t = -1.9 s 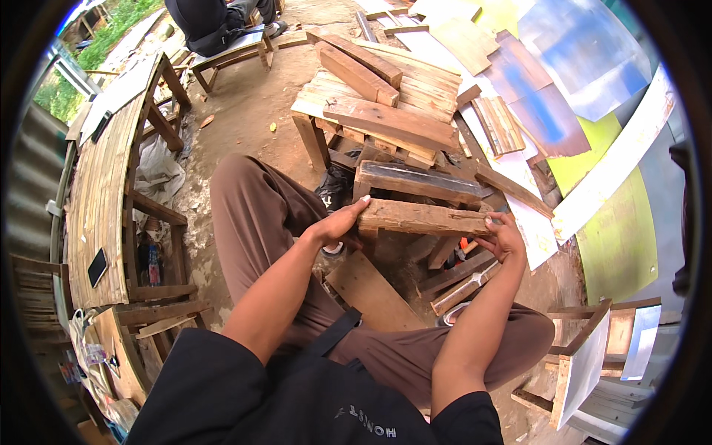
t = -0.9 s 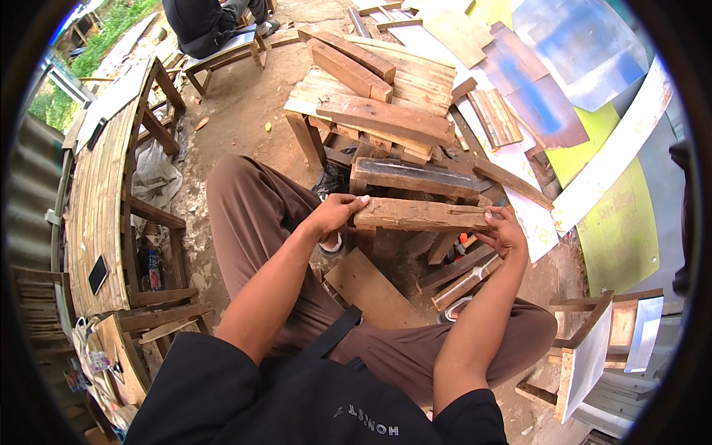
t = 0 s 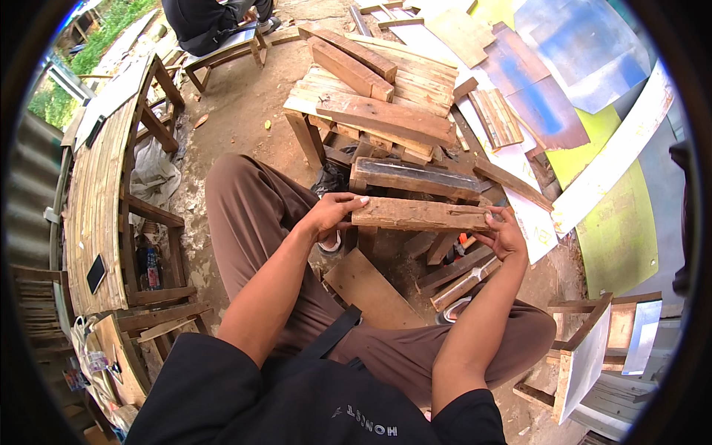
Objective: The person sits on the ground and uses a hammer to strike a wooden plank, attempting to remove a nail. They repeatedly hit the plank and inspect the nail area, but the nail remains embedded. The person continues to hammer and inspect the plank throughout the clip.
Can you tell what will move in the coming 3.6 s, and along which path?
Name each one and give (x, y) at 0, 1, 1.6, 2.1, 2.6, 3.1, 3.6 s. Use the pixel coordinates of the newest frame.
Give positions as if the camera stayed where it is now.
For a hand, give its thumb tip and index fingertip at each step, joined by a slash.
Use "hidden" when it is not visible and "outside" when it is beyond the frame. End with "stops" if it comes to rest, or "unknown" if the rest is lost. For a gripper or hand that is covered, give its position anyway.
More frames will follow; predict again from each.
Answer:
left hand: (365, 199)/(364, 202) (364, 197)/(364, 202) (366, 199)/(367, 203) (374, 207)/(373, 194) (377, 231)/(382, 198) (381, 237)/(378, 204) (376, 239)/(370, 210)

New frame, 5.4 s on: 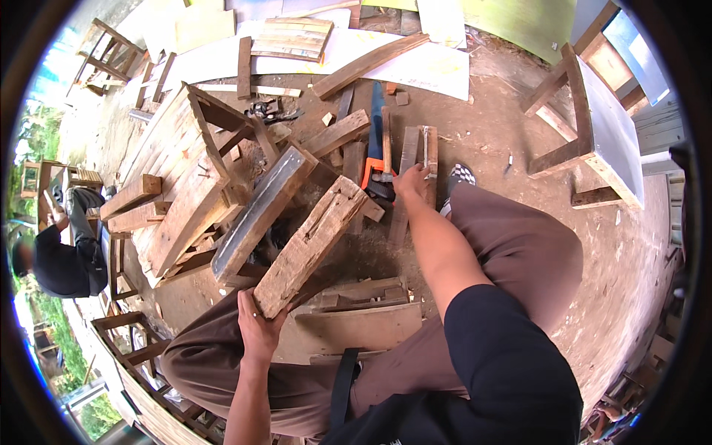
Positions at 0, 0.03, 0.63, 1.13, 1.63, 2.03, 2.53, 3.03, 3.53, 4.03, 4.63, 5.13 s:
weathered cracked wooden plank: (310, 246) (310, 246) (312, 236) (315, 238) (315, 239) (317, 239) (319, 239) (318, 239) (322, 240) (327, 247) (323, 239) (323, 241)
claw hammer with wooden handle: (386, 147) (386, 147) (386, 147) (386, 147) (386, 147) (386, 147) (386, 147) (386, 147) (386, 147) (386, 147) (363, 130) (314, 98)
dark brown wooden slat: (404, 187) (406, 188) (388, 202) (374, 213) (373, 216) (370, 220) (371, 224) (402, 196) (433, 191) (430, 199) stops
left hand: (288, 305)/(260, 289) (288, 306)/(260, 289) (292, 297)/(261, 284) (294, 294)/(264, 282) (297, 294)/(267, 281) (298, 293)/(267, 280) (298, 296)/(269, 279) (296, 298)/(267, 282) (293, 304)/(267, 283) (292, 310)/(268, 289) (297, 301)/(270, 285) (306, 296)/(278, 277)
right hand: (393, 179)/(422, 166) (393, 178)/(422, 167) (386, 223)/(395, 181) (374, 217)/(374, 188) (375, 211)/(377, 182) (374, 206)/(378, 180) (375, 205)/(380, 178) (410, 171)/(435, 156) (438, 169)/(449, 158) (401, 160)/(388, 151) (408, 150)/(399, 141) (320, 72)/(324, 58)

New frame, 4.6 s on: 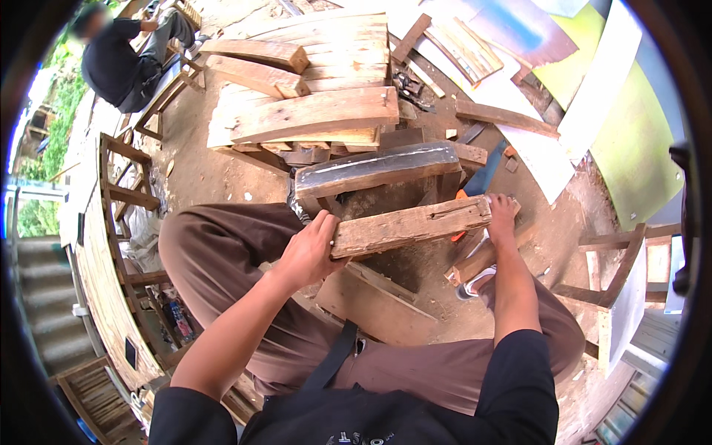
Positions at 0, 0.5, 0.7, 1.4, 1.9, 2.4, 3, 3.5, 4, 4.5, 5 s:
claw hammer with wooden handle: (505, 172) (533, 145) (422, 239) (363, 276) (369, 268) (383, 266) (374, 272) (372, 279) (398, 281) (355, 289) (362, 283)
left hand: (345, 258)/(335, 228) (357, 259)/(351, 227) (362, 256)/(354, 222) (361, 259)/(347, 231) (359, 258)/(346, 231) (362, 259)/(347, 228) (358, 265)/(350, 229) stops
right hand: (491, 207)/(490, 195) (526, 120)/(528, 110) (449, 222)/(441, 178) (387, 267)/(381, 235) (392, 262)/(385, 230) (392, 264)/(388, 229) (393, 268)/(389, 234) (403, 277)/(398, 238) (406, 275)/(402, 238) (392, 281)/(384, 242) (387, 274)/(383, 243)

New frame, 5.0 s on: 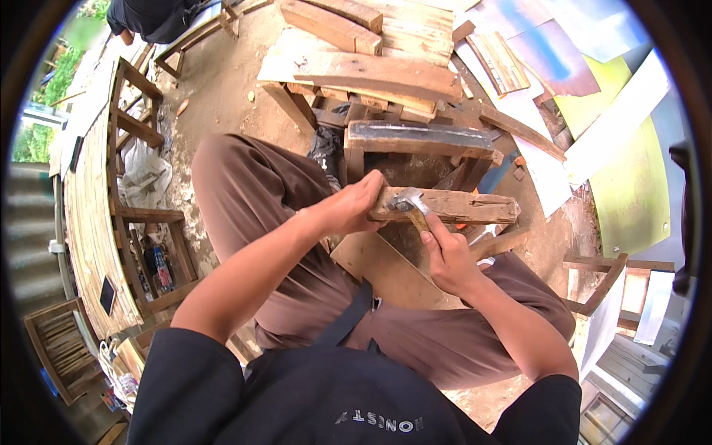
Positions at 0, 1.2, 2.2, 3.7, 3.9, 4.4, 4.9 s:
claw hammer with wooden handle: (424, 227) (436, 215) (453, 198) (452, 199) (451, 199) (452, 201) (440, 228)
left hand: (382, 224)/(383, 189) (389, 228)/(394, 189) (388, 222)/(392, 184) (389, 177)/(396, 178) (390, 180)/(396, 186) (392, 182)/(394, 193) (393, 183)/(395, 194)
right hand: (428, 231)/(426, 203) (437, 226)/(435, 206) (452, 228)/(459, 190) (451, 228)/(459, 192) (452, 229)/(459, 193) (451, 233)/(458, 196) (444, 240)/(439, 219)

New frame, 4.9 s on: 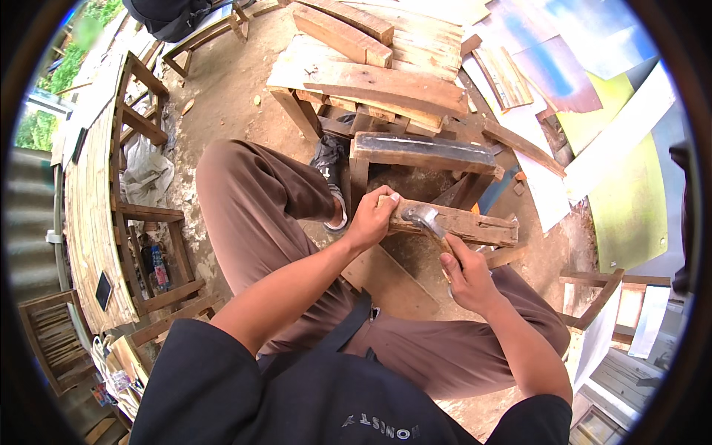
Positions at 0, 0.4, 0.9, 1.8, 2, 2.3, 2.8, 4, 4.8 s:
weathered cracked wooden plank: (454, 224) (450, 223) (446, 220) (452, 226) (449, 227) (450, 228) (452, 226) (526, 203) (553, 179)
claw hammer with wooden handle: (441, 241) (463, 249) (487, 253) (421, 247) (491, 228) (464, 220) (446, 223) (487, 194) (487, 194)
left hand: (396, 195)/(397, 206) (387, 190)/(398, 204) (385, 193)/(396, 205) (384, 200)/(400, 202) (386, 196)/(401, 197) (386, 199)/(403, 198) (388, 197)/(402, 198) (469, 116)/(493, 163) (482, 132)/(497, 131)
right hand: (445, 253)/(440, 233) (449, 258)/(446, 234) (460, 254)/(448, 246) (426, 254)/(435, 258) (460, 256)/(450, 258) (441, 247)/(442, 257) (454, 226)/(453, 252) (591, 247)/(569, 220) (618, 220)/(609, 201)

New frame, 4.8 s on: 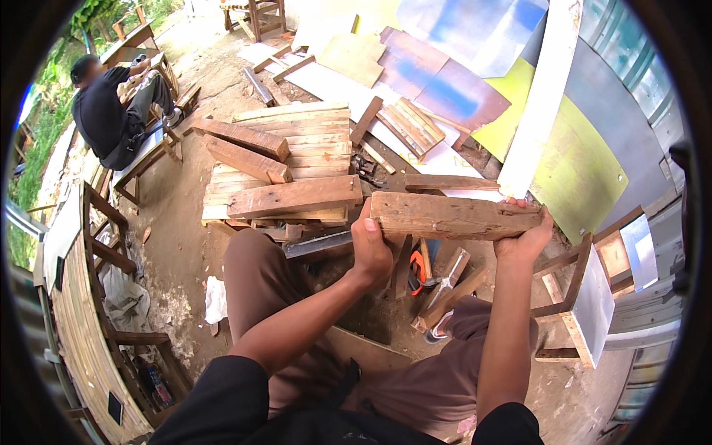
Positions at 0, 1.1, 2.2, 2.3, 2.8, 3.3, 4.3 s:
weathered cracked wooden plank: (456, 217) (445, 217) (408, 277) (410, 276) (419, 279) (420, 284) (423, 277)
claw hammer with wooden handle: (426, 264) (426, 264) (426, 264) (426, 264) (426, 264) (426, 264) (557, 261)
left hand: (366, 217)/(390, 201) (352, 209)/(379, 200) (348, 274)/(360, 275) (350, 271)/(360, 276) (362, 270)/(366, 279) (360, 273)/(369, 279) (369, 257)/(376, 270)
right hand: (544, 210)/(529, 198) (537, 211)/(521, 201) (478, 255)/(460, 250) (479, 254)/(461, 250) (499, 270)/(482, 268) (434, 258)/(424, 264) (577, 248)/(572, 239)

